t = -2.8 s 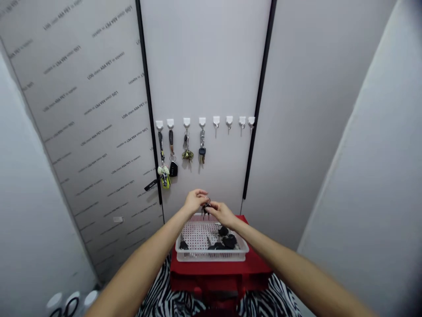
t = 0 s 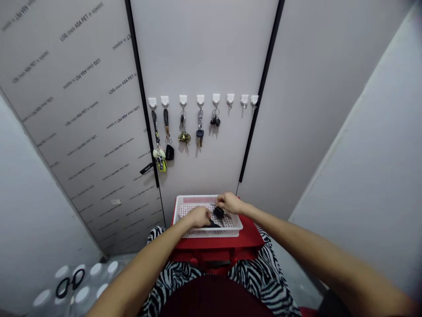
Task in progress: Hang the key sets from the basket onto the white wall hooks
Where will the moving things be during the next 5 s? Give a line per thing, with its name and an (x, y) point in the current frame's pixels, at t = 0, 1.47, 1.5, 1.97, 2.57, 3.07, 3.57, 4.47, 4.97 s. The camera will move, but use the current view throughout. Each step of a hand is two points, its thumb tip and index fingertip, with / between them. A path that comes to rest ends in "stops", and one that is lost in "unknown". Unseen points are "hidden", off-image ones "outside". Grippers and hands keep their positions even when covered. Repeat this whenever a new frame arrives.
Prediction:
black-headed key bunch: (218, 212) (214, 168) (215, 167) (231, 110) (230, 118) stops
black and silver key bunch: (227, 214) (227, 214) (227, 214) (227, 214) (227, 214) (222, 211) (226, 196) (223, 191) (219, 183)
left hand: (209, 224)/(211, 223) (216, 158)/(216, 161) (216, 157)/(217, 159) (231, 135)/(230, 134) (217, 158)/(217, 156) (215, 223)/(217, 215) (213, 193)/(213, 190) (219, 184)/(218, 184) (210, 179)/(208, 179)
right hand: (219, 205)/(217, 208) (218, 164)/(214, 165) (219, 161)/(215, 163) (235, 101)/(234, 103) (234, 129)/(235, 125) (225, 215)/(219, 213) (219, 192)/(223, 196) (218, 190)/(218, 191) (218, 179)/(218, 182)

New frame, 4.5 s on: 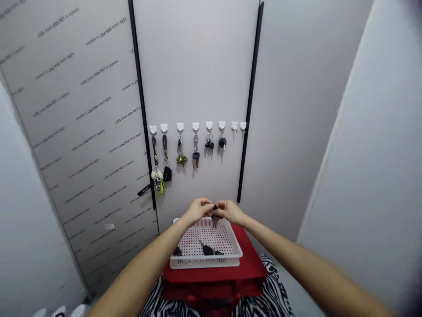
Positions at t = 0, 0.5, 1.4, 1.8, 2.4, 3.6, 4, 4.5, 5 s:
black and silver key bunch: (215, 215) (211, 208) (236, 136) (233, 141) stops
large black-headed keys: (209, 251) (209, 251) (209, 251) (209, 251) (213, 247) (241, 145) (246, 139) (245, 145) (243, 144)
left hand: (214, 207)/(214, 207) (204, 202)/(203, 201) (220, 167)/(218, 163) (218, 170)/(217, 166) (209, 258)/(212, 256) (230, 177)/(231, 174) (227, 179)/(228, 177) (222, 179)/(223, 176) (202, 161)/(189, 140)
right hand: (214, 213)/(214, 214) (213, 202)/(213, 205) (237, 131)/(238, 131) (235, 135)/(235, 137) (218, 256)/(216, 256) (247, 139)/(247, 141) (248, 132)/(249, 133) (247, 145)/(245, 143) (208, 161)/(216, 139)

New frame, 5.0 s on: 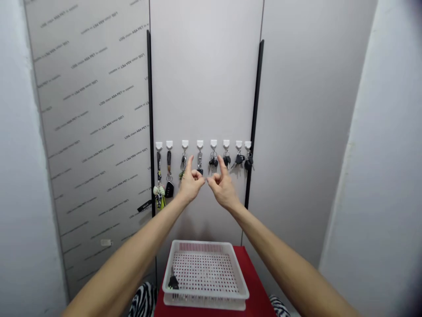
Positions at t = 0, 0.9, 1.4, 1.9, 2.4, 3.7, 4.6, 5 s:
lime tag and doll keychain: (159, 194) (159, 194) (159, 194) (159, 194) (162, 185) (187, 269) stops
black car fob with brown strap: (169, 183) (169, 183) (169, 183) (169, 183) (170, 178) (216, 278) stops
keys with gold charm: (183, 171) (183, 171) (183, 171) (183, 171) (182, 164) (213, 257) stops
dark fob keys with silver clip: (200, 167) (200, 167) (200, 167) (200, 167) (200, 167) (201, 168) (199, 140) (202, 137)
small black key bunch: (213, 161) (213, 161) (213, 161) (213, 161) (213, 161) (213, 161) (211, 251) hidden
left hand: (204, 181)/(192, 159) (190, 202)/(186, 188) (188, 207)/(187, 196) (164, 181)/(153, 174) (168, 176)/(166, 175) (204, 172)/(201, 171) (196, 138)/(198, 139) (199, 134)/(201, 135)

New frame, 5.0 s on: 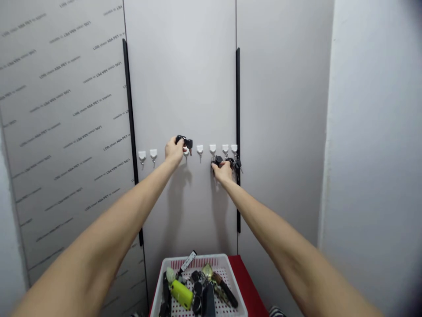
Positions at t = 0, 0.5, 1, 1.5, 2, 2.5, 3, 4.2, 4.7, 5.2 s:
lime tag and doll keychain: (179, 289) (179, 289) (179, 289) (179, 289) (179, 289) (179, 289) (179, 289) (171, 296) (179, 297) (179, 262)
dark fob keys with silver clip: (185, 143) (196, 277) hidden hidden hidden hidden hidden hidden hidden hidden
black-headed key bunch: (217, 162) (205, 155) hidden hidden hidden hidden hidden hidden hidden hidden
large black-headed keys: (237, 166) (234, 164) (230, 163) (237, 145) (207, 258) hidden hidden hidden hidden hidden
left hand: (181, 141)/(183, 141) (194, 282)/(200, 285) (191, 249)/(195, 247) (192, 259)/(195, 257) (178, 281)/(183, 273) (174, 208)/(179, 230) (174, 205)/(178, 231) (174, 249)/(170, 248) (181, 286)/(189, 271) (179, 263)/(181, 253)
right hand: (214, 163)/(221, 162) (205, 153)/(203, 152) (223, 165)/(231, 159) (234, 147)/(236, 148) (209, 269)/(208, 266) (201, 209)/(198, 231) (194, 203)/(192, 226) (195, 278)/(192, 272) (207, 268)/(205, 270) (189, 291)/(188, 269)

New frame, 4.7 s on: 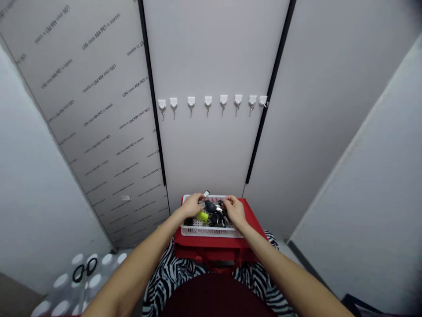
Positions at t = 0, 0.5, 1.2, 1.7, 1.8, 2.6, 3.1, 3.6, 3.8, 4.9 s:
lime tag and doll keychain: (202, 215) (203, 194) (195, 188) (198, 190) (203, 193) (216, 203) (209, 205) (210, 203) (211, 203) (161, 155)
left hand: (203, 209)/(209, 202) (204, 194)/(204, 189) (193, 184)/(192, 181) (200, 186)/(198, 183) (204, 194)/(203, 188) (202, 204)/(204, 203) (205, 186)/(205, 184) (202, 173)/(201, 168) (201, 172)/(201, 165) (159, 133)/(158, 131)
right hand: (224, 200)/(222, 202) (211, 212)/(208, 200) (221, 197)/(218, 202) (204, 197)/(206, 190) (209, 197)/(210, 193) (221, 202)/(221, 199) (208, 197)/(206, 192) (206, 182)/(204, 178) (204, 177)/(203, 177) (158, 120)/(162, 124)

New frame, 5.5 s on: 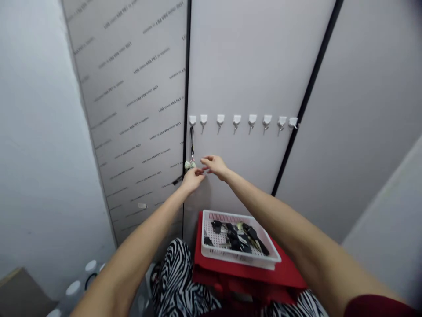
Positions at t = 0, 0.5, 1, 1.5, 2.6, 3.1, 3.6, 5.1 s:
black car fob with brown strap: hidden hidden hidden hidden (223, 216) (202, 166) (207, 159) (204, 160)
left hand: (205, 177)/(205, 174) (228, 239)/(232, 232) (231, 240)/(234, 233) (227, 233)/(229, 231) (231, 204)/(230, 210) (205, 155)/(207, 154) (205, 151)/(205, 143) (225, 235)/(226, 231)
right hand: (202, 160)/(201, 160) (239, 237)/(234, 233) (246, 233)/(250, 236) (239, 237)/(237, 225) (225, 193)/(223, 193) (204, 139)/(201, 144) unknown

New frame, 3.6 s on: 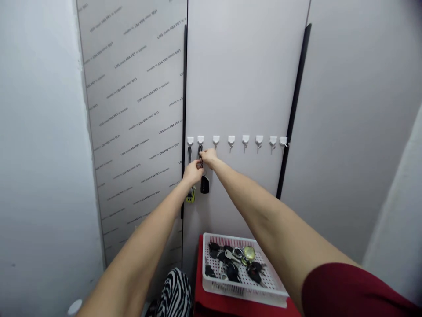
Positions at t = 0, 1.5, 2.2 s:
keys with gold charm: (249, 254) (249, 256) (251, 241)
left hand: (202, 170)/(201, 162) (225, 262)/(227, 258) (232, 245)/(231, 238)

